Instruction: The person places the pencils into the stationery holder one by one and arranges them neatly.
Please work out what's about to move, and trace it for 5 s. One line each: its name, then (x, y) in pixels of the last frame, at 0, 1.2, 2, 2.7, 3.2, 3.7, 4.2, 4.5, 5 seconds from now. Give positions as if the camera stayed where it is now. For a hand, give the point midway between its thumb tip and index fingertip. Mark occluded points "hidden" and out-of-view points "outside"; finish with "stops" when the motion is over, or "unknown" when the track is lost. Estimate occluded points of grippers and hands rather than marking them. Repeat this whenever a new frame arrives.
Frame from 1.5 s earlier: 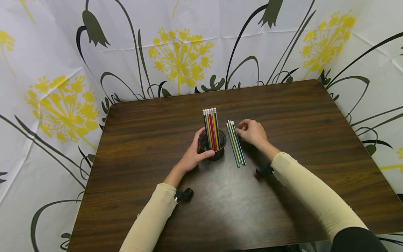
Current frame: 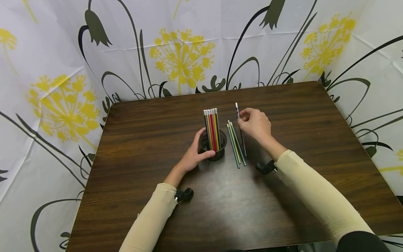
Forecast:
dark blue pencil: (241, 130) (217, 132) stops
teal green pencil: (238, 143) (238, 143) (238, 143) (238, 143) (238, 143) (238, 143) (242, 145) (243, 147) (240, 129)
right hand: (231, 117) (209, 126) (208, 126) (208, 126) (214, 121) (228, 130) (229, 135) (230, 135) (229, 116)

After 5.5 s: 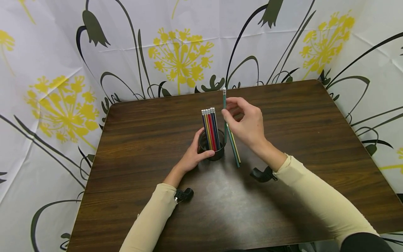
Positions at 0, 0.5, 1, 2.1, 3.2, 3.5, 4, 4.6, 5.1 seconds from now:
teal green pencil: (225, 116) (216, 128) (214, 133) (212, 132) (211, 129) stops
yellow pencil: (235, 143) (235, 143) (235, 143) (235, 143) (235, 143) (235, 143) (238, 143) (241, 137) (231, 113)
right hand: (216, 108) (207, 121) (205, 129) (205, 126) (225, 123) (223, 130) (227, 135) (231, 126) (223, 108)

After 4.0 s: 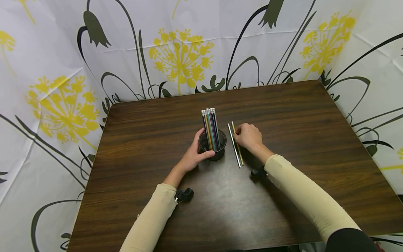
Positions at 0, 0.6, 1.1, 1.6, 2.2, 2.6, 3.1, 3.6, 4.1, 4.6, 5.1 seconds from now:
yellow pencil: (238, 143) (241, 137) (230, 113) (212, 127) (208, 133) stops
right hand: (227, 135) (231, 127) (223, 108) (205, 123) (201, 132) (200, 129) (201, 127) (202, 129) (217, 118) (223, 134) (224, 135)

